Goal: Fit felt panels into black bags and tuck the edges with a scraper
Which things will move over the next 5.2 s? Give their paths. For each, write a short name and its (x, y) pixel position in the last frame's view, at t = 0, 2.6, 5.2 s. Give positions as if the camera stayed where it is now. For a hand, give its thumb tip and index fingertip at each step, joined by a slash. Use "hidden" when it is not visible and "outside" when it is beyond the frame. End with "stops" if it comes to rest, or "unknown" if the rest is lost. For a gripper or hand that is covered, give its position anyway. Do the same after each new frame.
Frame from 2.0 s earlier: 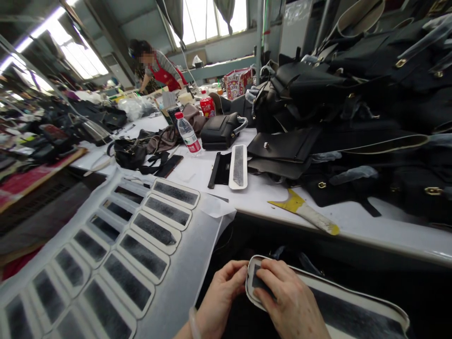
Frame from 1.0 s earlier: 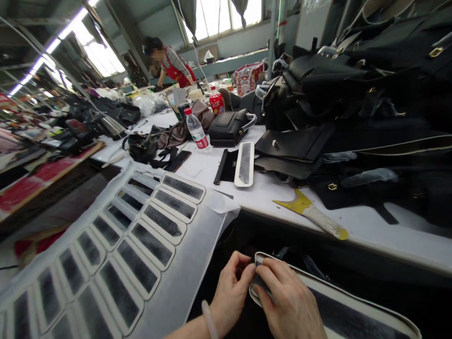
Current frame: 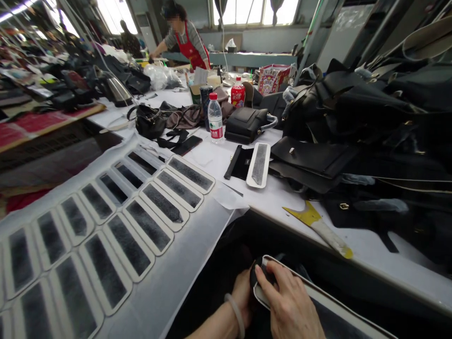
black bag with white-edged felt panel: (325, 315) (310, 308) (288, 293)
left hand: (260, 262)/(270, 272) outside unknown
right hand: (280, 293)/(256, 266) (339, 274)/(340, 288) (273, 261)/(261, 250)

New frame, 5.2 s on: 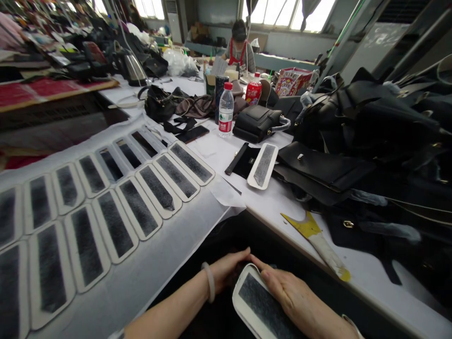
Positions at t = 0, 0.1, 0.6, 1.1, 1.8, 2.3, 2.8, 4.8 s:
black bag with white-edged felt panel: (272, 309) (269, 311) (275, 310) (276, 312) (279, 318) (293, 329) (295, 334) (295, 333)
right hand: (261, 270)/(249, 256) (262, 272)/(249, 256) (287, 300)/(276, 270) (258, 294)/(247, 279) (258, 298)/(245, 281) (303, 326)/(300, 297) outside unknown

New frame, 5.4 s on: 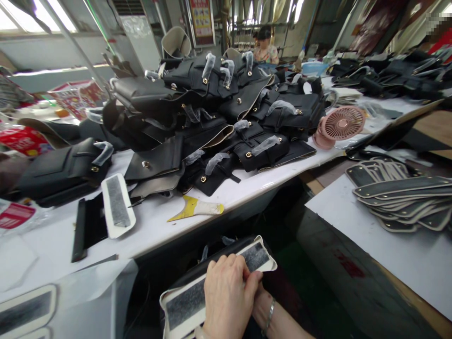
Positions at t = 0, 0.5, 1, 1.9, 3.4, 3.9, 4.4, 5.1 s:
black bag with white-edged felt panel: (215, 287) (218, 290) (220, 291) (219, 290) hidden hidden (229, 271) (214, 282)
left hand: (254, 272)/(246, 283) (257, 274)/(248, 281) (242, 282)/(245, 287) (206, 325)/(211, 320) unknown

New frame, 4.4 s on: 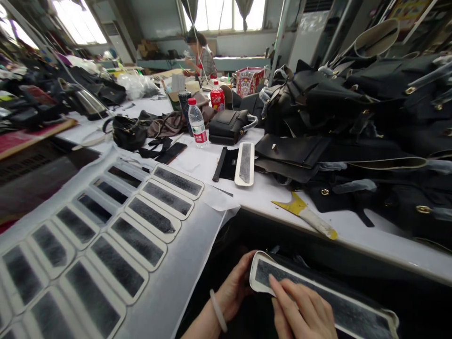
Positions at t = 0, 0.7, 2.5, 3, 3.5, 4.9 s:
black bag with white-edged felt panel: (323, 299) (319, 295) (310, 295) (318, 284) (322, 305) (308, 300)
yellow scraper with taped handle: (304, 213) (304, 213) (304, 213) (304, 213) (304, 213) outside
left hand: (247, 256)/(259, 253) (254, 261)/(261, 251) (259, 259)/(260, 249) (263, 254)/(262, 244) (260, 259)/(263, 245) outside

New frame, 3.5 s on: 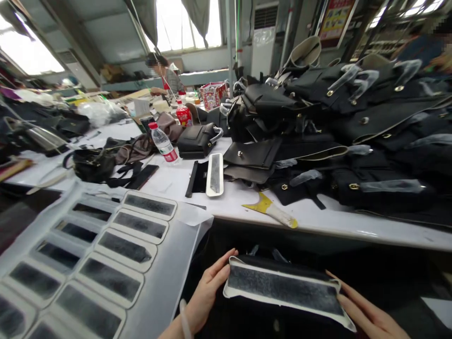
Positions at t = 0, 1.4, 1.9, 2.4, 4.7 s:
black bag with white-edged felt panel: (282, 290) (275, 290) (281, 282) (273, 284) (278, 278)
yellow scraper with taped handle: (270, 209) (358, 304) (353, 295) (349, 287) (332, 323)
left hand: (228, 263)/(233, 249) outside/(387, 322) outside/(358, 336) (337, 328)/outside (335, 299)/(377, 301)

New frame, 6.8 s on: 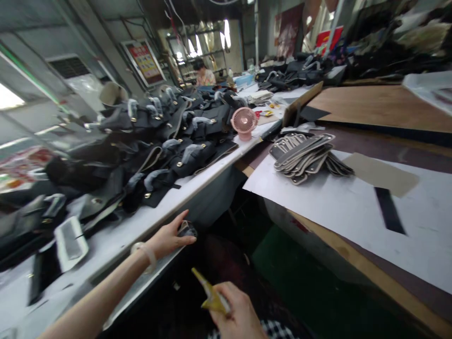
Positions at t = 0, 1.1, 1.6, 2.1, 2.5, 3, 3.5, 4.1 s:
black bag with white-edged felt panel: (152, 282) (157, 265) (169, 261) (169, 265) (159, 264) (157, 253) stops
yellow scraper with taped handle: (214, 298) (209, 232) (199, 221) (198, 223) (206, 220) (197, 214) (197, 215) (199, 220)
left hand: (194, 236)/(187, 211) (175, 218)/(188, 221) (177, 221)/(189, 225) (179, 224)/(188, 230) (178, 225)/(187, 220) (175, 222)/(184, 210) (175, 222)/(184, 217) (176, 221)/(185, 222)
right hand: (207, 308)/(206, 301) (200, 222)/(199, 227) (189, 228)/(193, 234) (190, 228)/(195, 233) (197, 223)/(211, 225) (182, 211)/(196, 212) (182, 212)/(195, 214) (184, 215)/(197, 218)

